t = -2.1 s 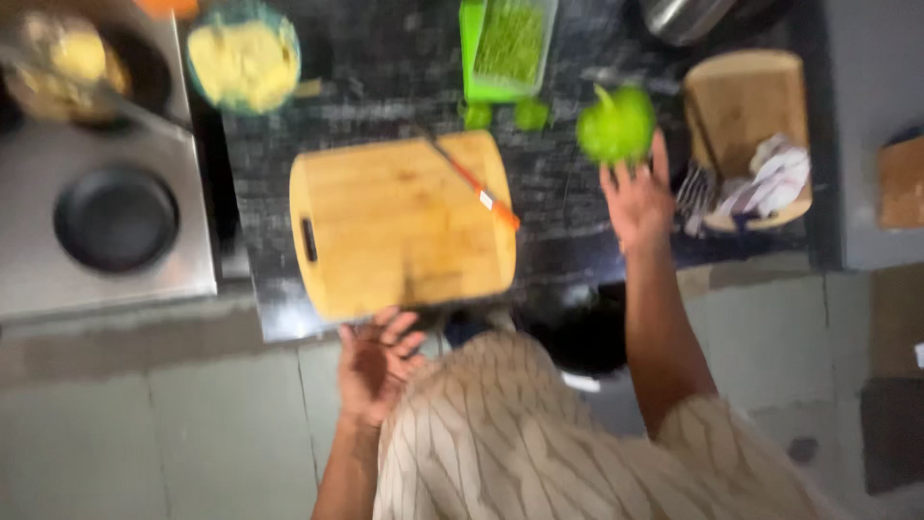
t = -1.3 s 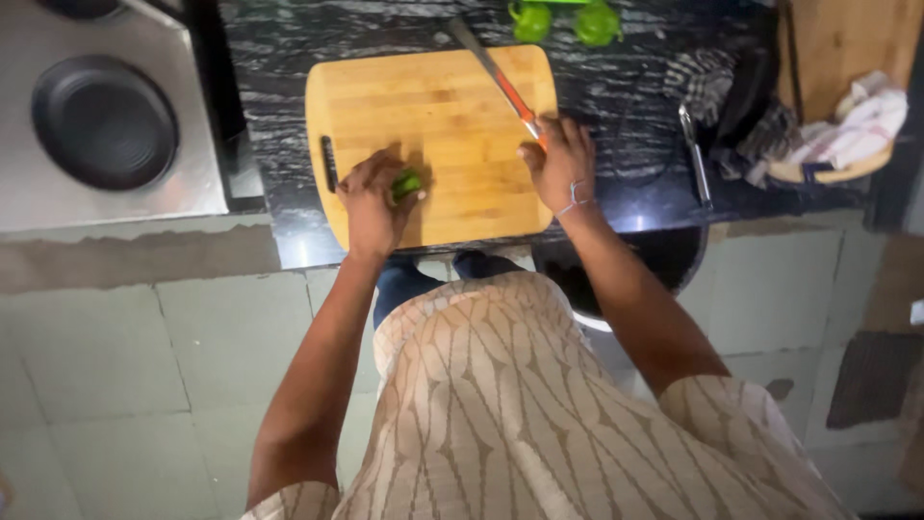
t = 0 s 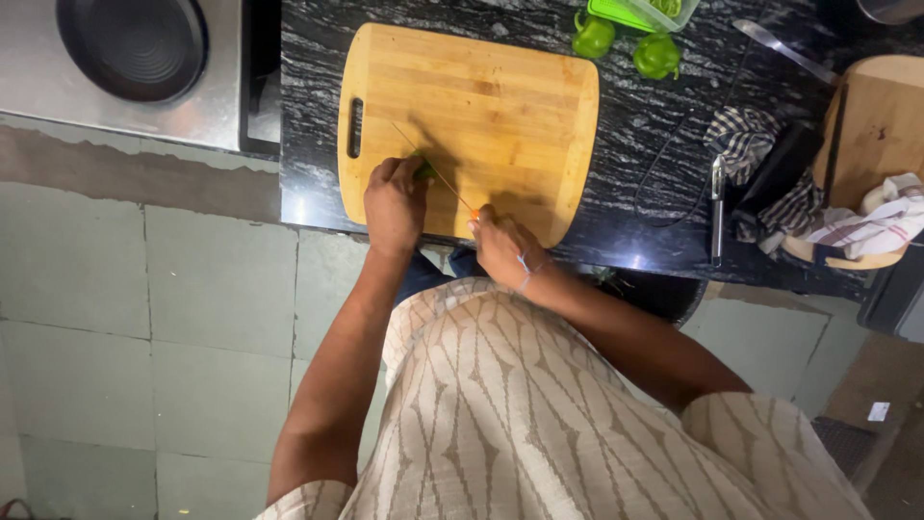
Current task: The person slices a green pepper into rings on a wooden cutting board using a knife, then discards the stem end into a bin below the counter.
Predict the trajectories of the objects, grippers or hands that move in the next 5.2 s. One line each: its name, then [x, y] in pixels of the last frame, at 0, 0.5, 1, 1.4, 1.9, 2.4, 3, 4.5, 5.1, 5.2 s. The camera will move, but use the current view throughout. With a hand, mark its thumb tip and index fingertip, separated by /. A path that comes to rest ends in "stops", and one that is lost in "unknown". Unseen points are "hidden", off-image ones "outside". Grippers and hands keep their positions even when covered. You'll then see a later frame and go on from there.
orange-handled knife: [452, 189] [450, 188] [460, 198] [546, 246] [559, 128] stops
green pepper: [420, 170] [424, 169] [419, 164] [420, 180] [407, 190] [430, 206] [518, 271] [617, 290] [591, 300] [605, 300]
green pepper stem end: hidden hidden hidden [450, 145] [450, 145] [579, 287] hidden hidden hidden hidden
left hand: [427, 176]/[421, 154] [430, 179]/[421, 157] [423, 181]/[419, 161] [415, 198]/[407, 172] [408, 206]/[382, 171] [439, 222]/[410, 181] [525, 289]/[527, 253] [635, 286]/[617, 280] [580, 258]/[606, 280] [592, 263]/[610, 277]
right hand: [469, 224]/[483, 223] [469, 224]/[475, 220] [483, 233]/[488, 230] [574, 260]/[577, 248] [463, 177]/[477, 105] [567, 302]/[575, 271] [525, 282]/[540, 269] [623, 297]/[628, 294] [631, 335]/[656, 314] [608, 339]/[635, 300]

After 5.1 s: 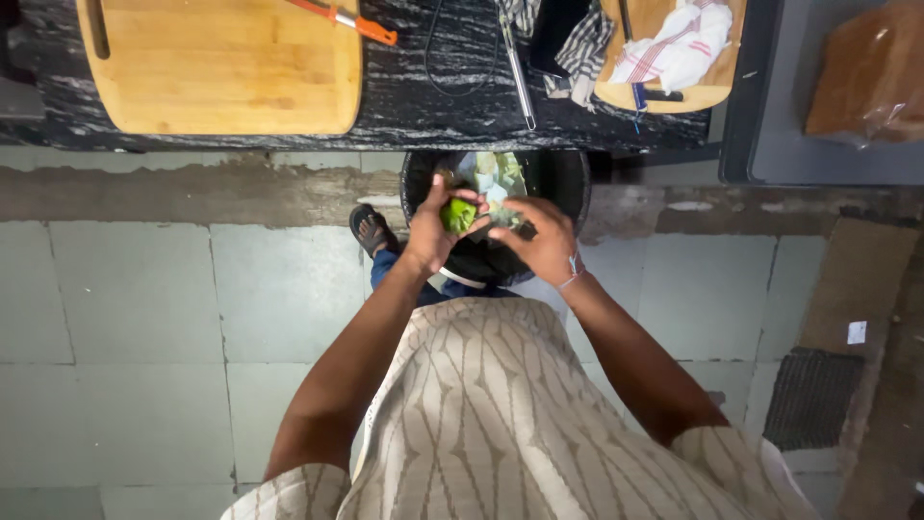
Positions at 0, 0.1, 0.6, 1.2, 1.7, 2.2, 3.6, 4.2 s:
green pepper: [459, 215] [465, 207] [489, 217] [486, 218] [513, 203] [564, 203] [433, 153] [283, 127]
left hand: [432, 173]/[468, 191] [444, 174]/[478, 191] [417, 182]/[479, 188] [422, 197]/[476, 208] [454, 196]/[476, 198] [516, 145]/[562, 183] [412, 129]/[446, 149] [295, 143]/[276, 110]
right hand: [490, 231]/[504, 199] [470, 241]/[479, 189] [474, 223]/[496, 201] [481, 232]/[492, 210] [539, 186]/[501, 190] [553, 212]/[578, 199] [435, 160]/[436, 125] [374, 127]/[374, 107]

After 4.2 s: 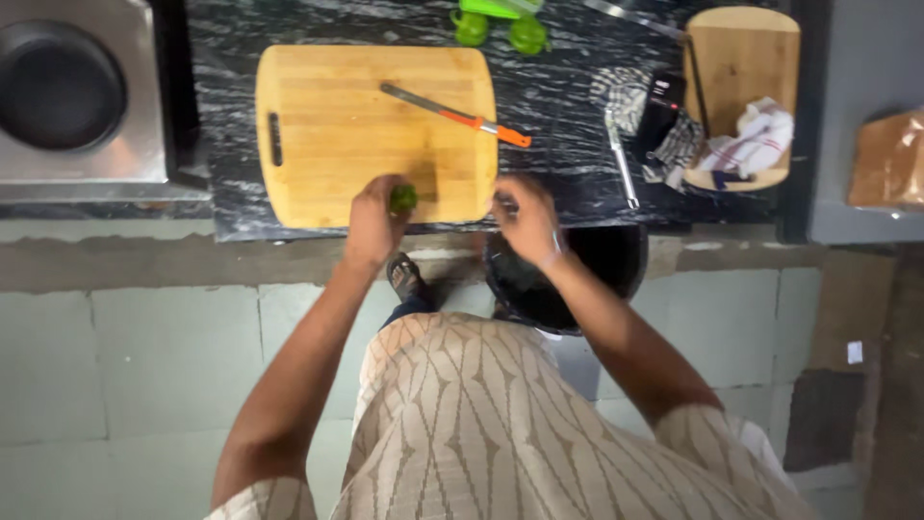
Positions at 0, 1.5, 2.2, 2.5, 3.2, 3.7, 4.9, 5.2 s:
orange-handled knife: [456, 114] [422, 212] [422, 210] [424, 213] [467, 241] [446, 121] stops
green pepper: [403, 198] [400, 194] [405, 197] [407, 194] [373, 192] [362, 212] [478, 252] [514, 259]
left hand: [412, 212]/[400, 183] [403, 205]/[400, 192] [405, 210]/[401, 193] [406, 211]/[402, 195] [372, 191]/[363, 179] [343, 218]/[353, 205] [477, 270]/[485, 240] [520, 289]/[516, 241]
right hand: [491, 202]/[495, 187] [442, 244]/[448, 243] [440, 258]/[444, 238] [439, 259]/[440, 239] [486, 279]/[490, 271] [427, 190]/[431, 159] [492, 266]/[494, 247] [521, 274]/[527, 263]

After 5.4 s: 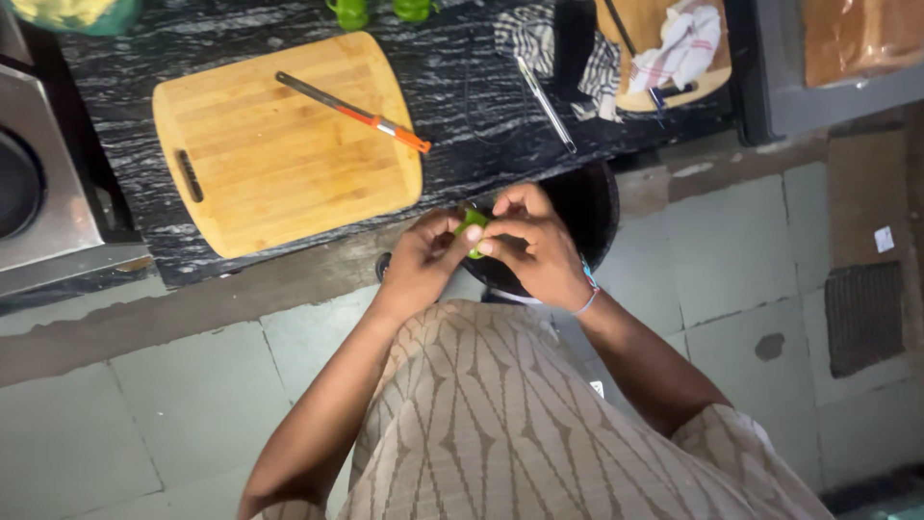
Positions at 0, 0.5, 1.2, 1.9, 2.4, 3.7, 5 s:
orange-handled knife: [354, 111] [354, 111] [354, 111] [354, 111] [354, 111] [375, 115] [413, 222]
green pepper: [474, 231] [509, 223] [486, 229] [498, 215] [493, 223] [348, 207] [345, 181]
left hand: [471, 232]/[476, 233] [500, 203]/[505, 216] [479, 218]/[472, 191] [504, 222]/[489, 195] [472, 225]/[476, 198] [336, 209]/[327, 210] [352, 210]/[346, 197]
right hand: [481, 249]/[485, 234] [527, 232]/[526, 225] [505, 234]/[507, 223] [517, 218]/[525, 214] [589, 212]/[587, 203] [419, 149]/[418, 131] [449, 249]/[452, 240]

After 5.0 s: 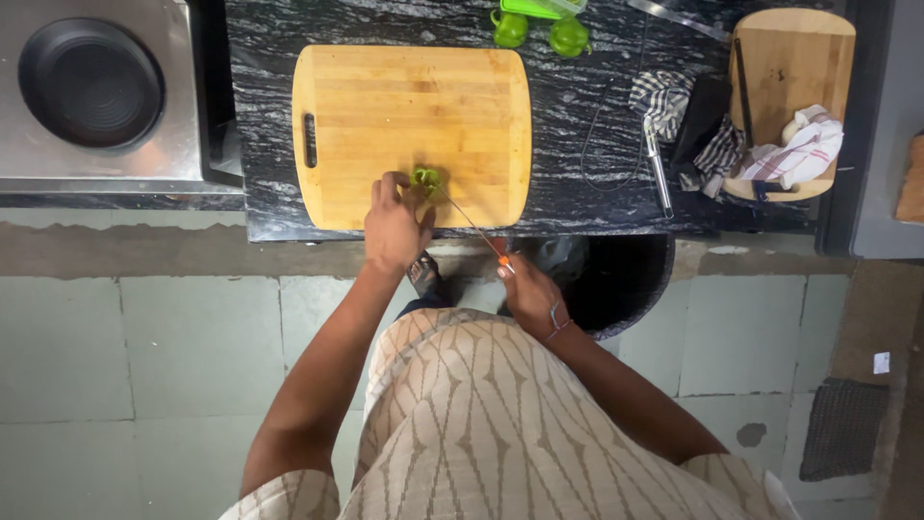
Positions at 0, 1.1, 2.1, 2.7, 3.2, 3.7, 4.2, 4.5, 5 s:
orange-handled knife: [484, 237] [486, 246] [468, 243] [474, 239] [480, 217] [467, 208] [483, 200] [462, 196] [461, 196]
green pepper: [426, 179] [408, 182] [417, 185] [405, 194] [404, 190] [408, 178] [407, 173] [409, 184] [409, 185]
left hand: [424, 208]/[422, 194] [396, 203]/[396, 192] [418, 203]/[409, 186] [407, 204]/[407, 181] [393, 189]/[397, 170] [398, 180]/[410, 165] [402, 184]/[400, 177] stops
right hand: [504, 270]/[506, 260] [510, 280]/[509, 272] [486, 274]/[488, 259] [489, 265]/[488, 255] [500, 261]/[499, 261] [485, 244]/[483, 245] [495, 232]/[501, 237] [482, 235]/[478, 244] [481, 232]/[487, 241]

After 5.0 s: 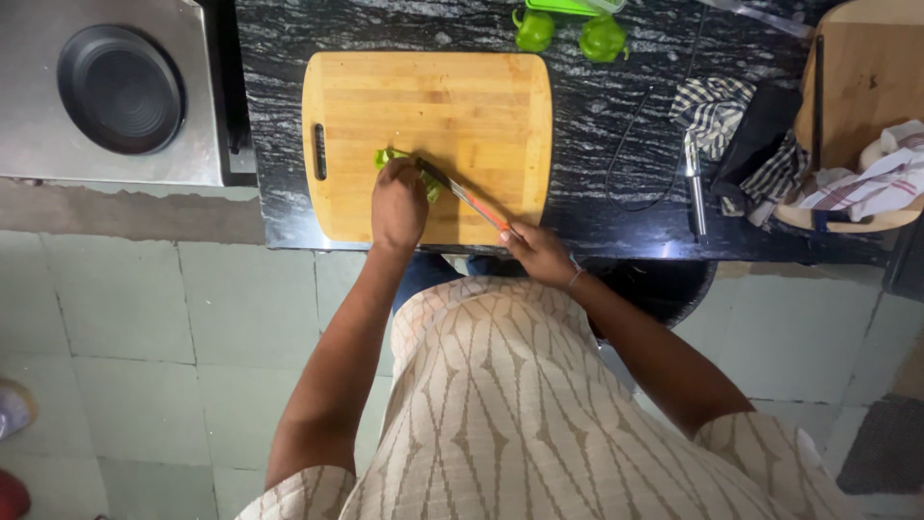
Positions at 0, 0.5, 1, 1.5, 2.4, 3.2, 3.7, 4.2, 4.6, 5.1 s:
orange-handled knife: [478, 205] [479, 204] [478, 209] [474, 206] [459, 217] [447, 222] [456, 222] [457, 219] [454, 230] [467, 234]
green pepper: [427, 183] [427, 182] [426, 184] [422, 181] [418, 181] [411, 183] stops
left hand: [414, 180]/[419, 175] [419, 180]/[421, 177] [417, 184]/[424, 185] [415, 182]/[423, 184] [412, 180]/[417, 180] [407, 202]/[399, 166] [411, 201]/[401, 169] [405, 202]/[398, 162] [412, 209]/[399, 163] [413, 213]/[398, 163]
right hand: [503, 234]/[509, 242] [505, 233]/[512, 241] [507, 235]/[505, 249] [504, 229]/[504, 248] [484, 245]/[486, 267] [471, 255]/[470, 278] [483, 252]/[488, 274] [483, 246]/[488, 254] [474, 257]/[488, 256] [494, 265]/[506, 265]

